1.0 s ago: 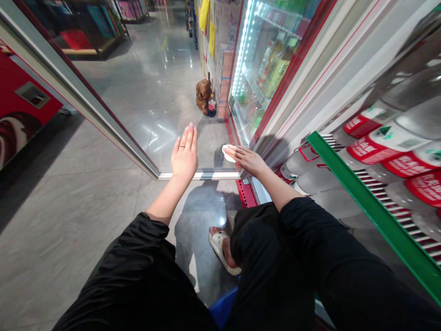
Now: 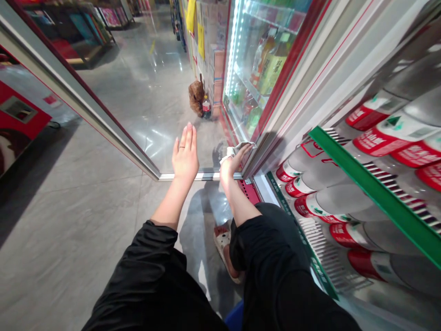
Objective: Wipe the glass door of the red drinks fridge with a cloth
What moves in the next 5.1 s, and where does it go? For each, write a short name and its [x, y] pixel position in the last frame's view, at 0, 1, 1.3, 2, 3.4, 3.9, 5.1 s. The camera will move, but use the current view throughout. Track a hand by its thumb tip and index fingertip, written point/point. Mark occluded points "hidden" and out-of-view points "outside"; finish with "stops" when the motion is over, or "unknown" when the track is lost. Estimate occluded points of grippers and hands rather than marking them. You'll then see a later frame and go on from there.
white cloth: [232, 154] [236, 157] [232, 156] [230, 160] [239, 162] [233, 162] [222, 162]
glass door of the red drinks fridge: [183, 78] [191, 85] [190, 83] [176, 89] [186, 88] [183, 90] [170, 85]
left hand: [192, 150]/[195, 127] [193, 150]/[193, 127] [194, 147]/[193, 127] [187, 154]/[195, 130] [187, 156]/[194, 130] [186, 156]/[194, 130] [179, 145]/[158, 115]
right hand: [227, 157]/[231, 137] [232, 162]/[249, 148] [225, 163]/[243, 149] [231, 154]/[230, 140] [246, 153]/[249, 153] [241, 154]/[245, 154] [228, 152]/[233, 153]

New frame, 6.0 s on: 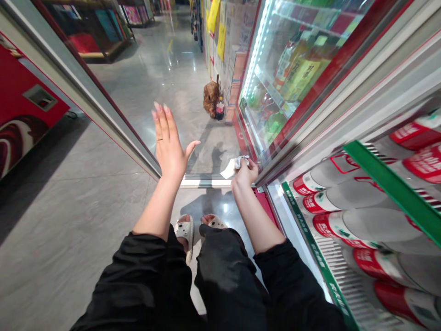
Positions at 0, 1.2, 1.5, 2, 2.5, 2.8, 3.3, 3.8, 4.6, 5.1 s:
white cloth: [234, 166] [217, 171] [218, 173] [212, 175] [204, 173] [202, 172] [183, 171] [178, 168] [176, 175] [165, 181]
glass door of the red drinks fridge: [197, 83] [183, 86] [181, 90] [179, 93] [178, 93] [178, 89] [180, 85] [176, 91] [177, 95] [175, 99]
left hand: [197, 136]/[164, 108] [180, 149]/[157, 121] [181, 152]/[157, 121] [179, 151]/[162, 122] [174, 149]/[164, 125] [156, 154]/[130, 125] [141, 144]/[89, 121] [122, 150]/[83, 120] [124, 151]/[90, 120] [117, 153]/[88, 122]
right hand: [242, 158]/[247, 160] [223, 162]/[229, 163] [223, 163]/[229, 165] [220, 164]/[226, 166] [210, 161]/[215, 165] [208, 159]/[215, 164] [189, 162]/[194, 164] [183, 160]/[189, 162] [179, 166]/[179, 169] [168, 170]/[169, 172]

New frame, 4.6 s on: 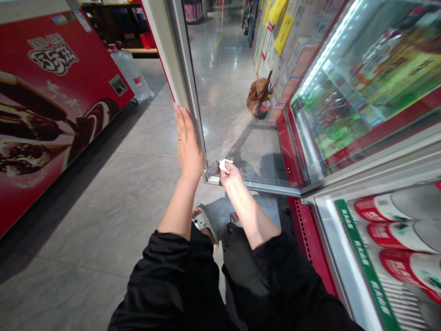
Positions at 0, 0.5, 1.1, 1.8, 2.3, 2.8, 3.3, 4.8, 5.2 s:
white cloth: [224, 166] [213, 170] [213, 172] [213, 169] [216, 171] [221, 174] [223, 174] [240, 177] [242, 173]
glass door of the red drinks fridge: [262, 87] [260, 91] [258, 94] [255, 101] [255, 104] [255, 105] [256, 103] [257, 95] [259, 96]
left hand: [196, 135]/[182, 105] [191, 136]/[181, 106] [194, 135]/[183, 107] [195, 146]/[189, 125] [205, 146]/[187, 122] [204, 146]/[187, 122] [198, 151]/[195, 129] [212, 156]/[223, 140] [211, 156]/[222, 139]
right hand: [227, 159]/[229, 161] [216, 160]/[218, 162] [221, 159]/[218, 161] [219, 162]/[219, 163] [224, 163]/[223, 165] [228, 165]/[225, 166] [232, 164]/[230, 166] [253, 163]/[250, 165] [250, 165]/[254, 166]

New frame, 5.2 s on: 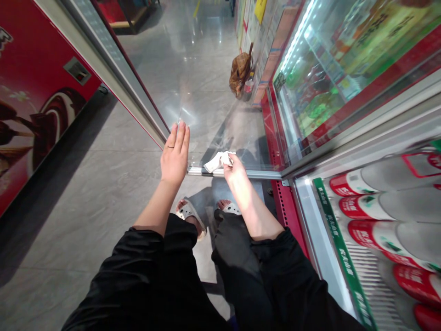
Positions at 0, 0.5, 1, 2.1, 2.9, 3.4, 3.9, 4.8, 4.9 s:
white cloth: [220, 162] [225, 162] [234, 163] hidden [259, 165] [266, 167] [279, 168] [291, 169] [291, 169]
glass door of the red drinks fridge: [222, 72] [227, 72] [235, 69] [239, 70] [242, 70] [243, 71] [244, 71] stops
left hand: [180, 147]/[187, 127] [198, 152]/[211, 132] [216, 150]/[232, 130] [217, 150]/[231, 131] stops
right hand: [228, 152]/[231, 153] [234, 148]/[235, 153] [243, 150]/[243, 154] unknown

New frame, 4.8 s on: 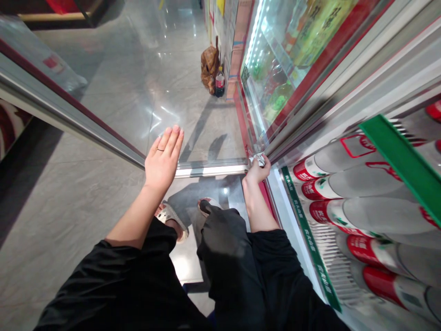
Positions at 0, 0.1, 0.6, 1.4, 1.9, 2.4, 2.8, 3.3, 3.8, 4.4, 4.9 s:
white cloth: [259, 161] [259, 161] [252, 165] [239, 166] [235, 166] [233, 166] [238, 165] [234, 162] [222, 166] [214, 167] [228, 163]
glass door of the red drinks fridge: [185, 69] [185, 69] [186, 71] [187, 73] [185, 75] [182, 73] [182, 75] [183, 76] [181, 79] [181, 82] [174, 80]
left hand: [174, 151]/[182, 131] [174, 151]/[182, 131] [174, 151]/[182, 131] [174, 152]/[182, 130] [175, 151]/[184, 132] [174, 151]/[183, 131] [174, 151]/[184, 131] [175, 150]/[185, 130] [176, 151]/[186, 130] [175, 151]/[187, 130] [170, 155]/[172, 133]
right hand: [255, 158]/[263, 155] [253, 160]/[260, 157] [255, 160]/[260, 159] [245, 159]/[248, 161] [243, 157]/[243, 159] [239, 159]/[244, 161] [244, 157]/[249, 159] [239, 155]/[243, 156] [226, 158]/[232, 159] [220, 160]/[225, 159] [231, 155]/[236, 154]

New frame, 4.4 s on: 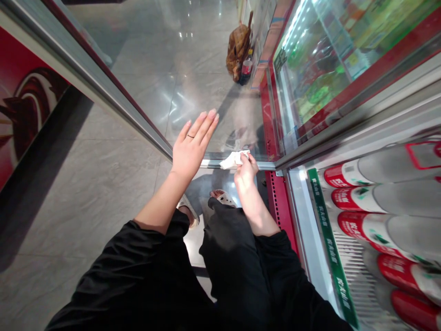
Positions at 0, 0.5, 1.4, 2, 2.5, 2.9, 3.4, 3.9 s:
white cloth: [234, 160] [250, 158] [236, 158] [226, 160] [221, 157] [209, 153] [205, 153] [193, 151]
glass door of the red drinks fridge: [222, 60] [215, 57] [205, 59] [199, 59] [194, 62] [194, 60] [189, 60] [187, 60]
left hand: [203, 138]/[219, 117] [198, 142]/[202, 119] [176, 138]/[189, 113] [175, 137]/[188, 112] [173, 137]/[185, 111] [172, 138]/[187, 111] [148, 139]/[148, 107] [133, 137]/[142, 104]
right hand: [242, 153]/[248, 153] [255, 150]/[261, 149] [242, 151]/[247, 152] [229, 150]/[236, 153] [227, 150]/[233, 151] [214, 140]/[212, 142] [210, 147]/[216, 149] [196, 145]/[202, 147]

